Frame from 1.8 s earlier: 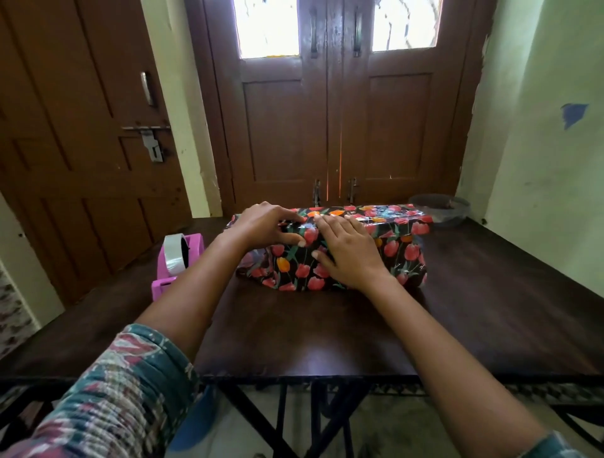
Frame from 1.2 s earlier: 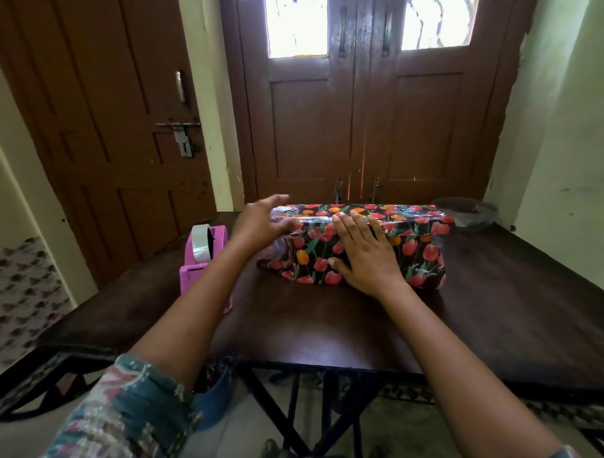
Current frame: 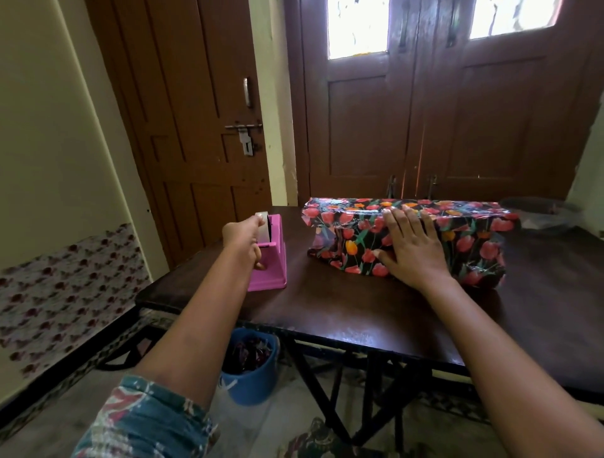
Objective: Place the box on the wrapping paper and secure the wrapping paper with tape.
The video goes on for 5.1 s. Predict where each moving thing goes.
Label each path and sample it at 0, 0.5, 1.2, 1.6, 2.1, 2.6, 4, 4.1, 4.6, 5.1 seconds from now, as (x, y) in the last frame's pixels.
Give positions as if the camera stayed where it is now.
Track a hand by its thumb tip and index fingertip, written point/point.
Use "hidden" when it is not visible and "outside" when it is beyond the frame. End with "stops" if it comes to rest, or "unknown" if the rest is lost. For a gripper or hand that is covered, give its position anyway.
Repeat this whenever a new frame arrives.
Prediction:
strip of clear tape: (261, 219) (260, 249) (260, 258) (298, 241) (405, 212) (399, 214) hidden hidden hidden hidden
left hand: (262, 218)/(261, 230) (261, 252)/(261, 256) (254, 261)/(256, 268) (297, 243)/(299, 252) (405, 212)/(407, 229) (407, 211)/(400, 235) (363, 224)/(369, 203) (358, 222)/(363, 193) (258, 223)/(250, 233) (264, 227)/(264, 243)
right hand: (375, 248)/(388, 207) (375, 251)/(386, 210) (391, 217)/(393, 210) (400, 220)/(419, 201) (418, 222)/(420, 205) (416, 221)/(420, 203) (376, 219)/(382, 188) (368, 230)/(370, 203) (371, 238)/(372, 212) (370, 237)/(372, 212)

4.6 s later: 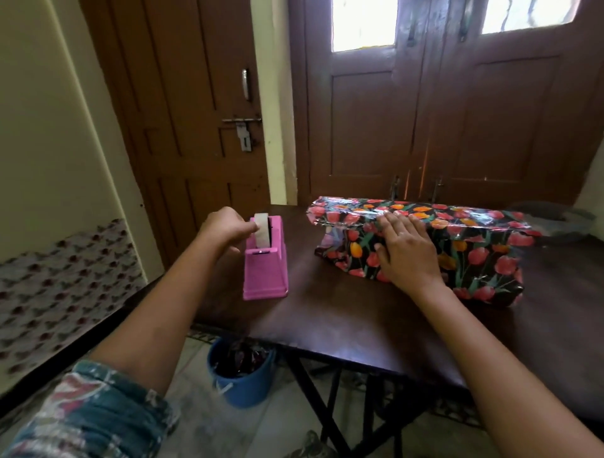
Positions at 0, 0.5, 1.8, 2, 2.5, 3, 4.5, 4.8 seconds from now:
strip of clear tape: hidden (261, 242) (266, 259) (267, 260) (256, 257) (254, 255) (367, 222) hidden
left hand: (259, 226)/(250, 236) (266, 231)/(265, 248) (267, 261)/(270, 267) (266, 264)/(269, 268) (253, 259)/(257, 266) (251, 257)/(248, 263) (370, 220)/(344, 233) (343, 226)/(328, 219)
right hand: (380, 245)/(382, 216) (380, 244)/(382, 216) (380, 246)/(381, 217) (380, 245)/(381, 217) (381, 230)/(380, 207) (390, 220)/(385, 213) (382, 229)/(392, 215) (383, 230)/(392, 215)

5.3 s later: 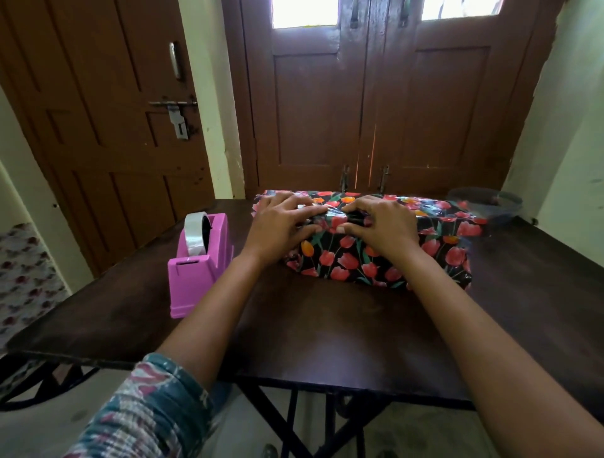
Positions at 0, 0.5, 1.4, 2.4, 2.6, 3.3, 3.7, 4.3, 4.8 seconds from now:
strip of clear tape: hidden hidden hidden (188, 250) (187, 238) (186, 274) (171, 288) (383, 204) (398, 217)
left hand: (320, 225)/(320, 205) (327, 216)/(330, 207) (322, 215)/(330, 205) (187, 230)/(192, 245) (183, 222)/(187, 236) (181, 276)/(185, 287) (173, 289)/(171, 303) (382, 198)/(383, 213) (401, 207)/(397, 224)
right hand: (336, 224)/(344, 207) (354, 209)/(366, 171) (403, 220)/(398, 208) (402, 220)/(400, 210) (404, 219)/(401, 210) (404, 220)/(402, 208) (402, 219)/(403, 208) (399, 228)/(417, 189) (398, 229)/(418, 187)

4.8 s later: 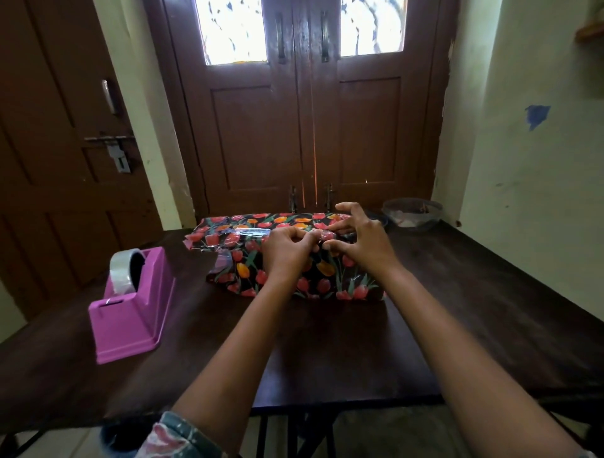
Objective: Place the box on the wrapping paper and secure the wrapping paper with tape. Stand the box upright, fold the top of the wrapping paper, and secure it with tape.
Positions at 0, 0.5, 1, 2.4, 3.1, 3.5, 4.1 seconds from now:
box in tulip-print wrapping paper: (293, 256) (293, 255) (295, 254) (298, 233) (297, 242) (293, 249) (305, 257)
left hand: (319, 226)/(317, 241) (299, 257)/(289, 280) (314, 255)/(320, 224) (284, 208)/(286, 207) (267, 273)/(250, 227) (264, 221)/(265, 186) (289, 231)/(303, 196)
right hand: (320, 245)/(335, 205) (323, 246)/(335, 208) (324, 246)/(336, 208) (305, 217)/(342, 186) (303, 223)/(334, 182) (303, 239)/(331, 191) (285, 147)/(309, 154)

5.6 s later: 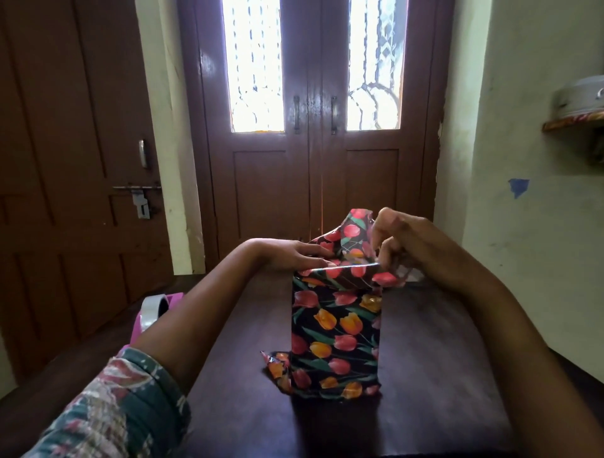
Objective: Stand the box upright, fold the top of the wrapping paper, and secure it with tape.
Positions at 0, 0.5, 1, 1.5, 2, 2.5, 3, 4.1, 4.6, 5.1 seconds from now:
strip of clear tape: hidden hidden hidden hidden hidden (139, 335) (147, 316) (135, 363) (337, 233) (351, 256)
left hand: (329, 264)/(333, 255) (330, 268)/(335, 256) (334, 271)/(333, 253) (301, 245)/(300, 245) (141, 323)/(118, 340) (149, 319)/(144, 340) (150, 308)/(151, 323) (132, 370)/(129, 382) (334, 233)/(327, 248) (355, 261)/(342, 265)
right hand: (374, 207)/(372, 251) (335, 226)/(339, 233) (327, 288)/(334, 230) (328, 287)/(333, 261) (327, 286)/(331, 260) (328, 285)/(335, 258) (327, 285)/(333, 258) (328, 287)/(335, 257) (332, 288)/(357, 235) (331, 286)/(369, 221)

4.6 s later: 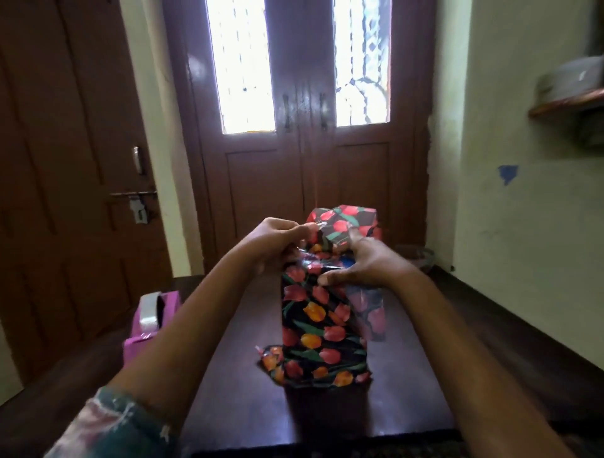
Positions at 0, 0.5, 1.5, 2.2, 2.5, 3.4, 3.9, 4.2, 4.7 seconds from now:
box in tulip-print wrapping paper: (326, 307) (324, 309) (321, 306) (319, 307) (322, 303) (315, 299) (316, 306) stops
strip of clear tape: (319, 227) (336, 249) hidden hidden hidden hidden hidden hidden hidden
left hand: (317, 227)/(310, 242) (340, 253)/(328, 258) (344, 248)/(322, 250) (312, 249)/(320, 254) (310, 251)/(322, 248) (299, 201)/(319, 212) (294, 249)/(302, 254) (289, 256)/(300, 256) (317, 224)/(316, 231)
right hand: (316, 280)/(341, 228) (315, 278)/(352, 214) (314, 280)/(351, 212) (335, 323)/(332, 271) (333, 219)/(332, 212) (339, 251)/(341, 231) (343, 249)/(335, 237) (332, 244)/(329, 236) (331, 239)/(320, 239)

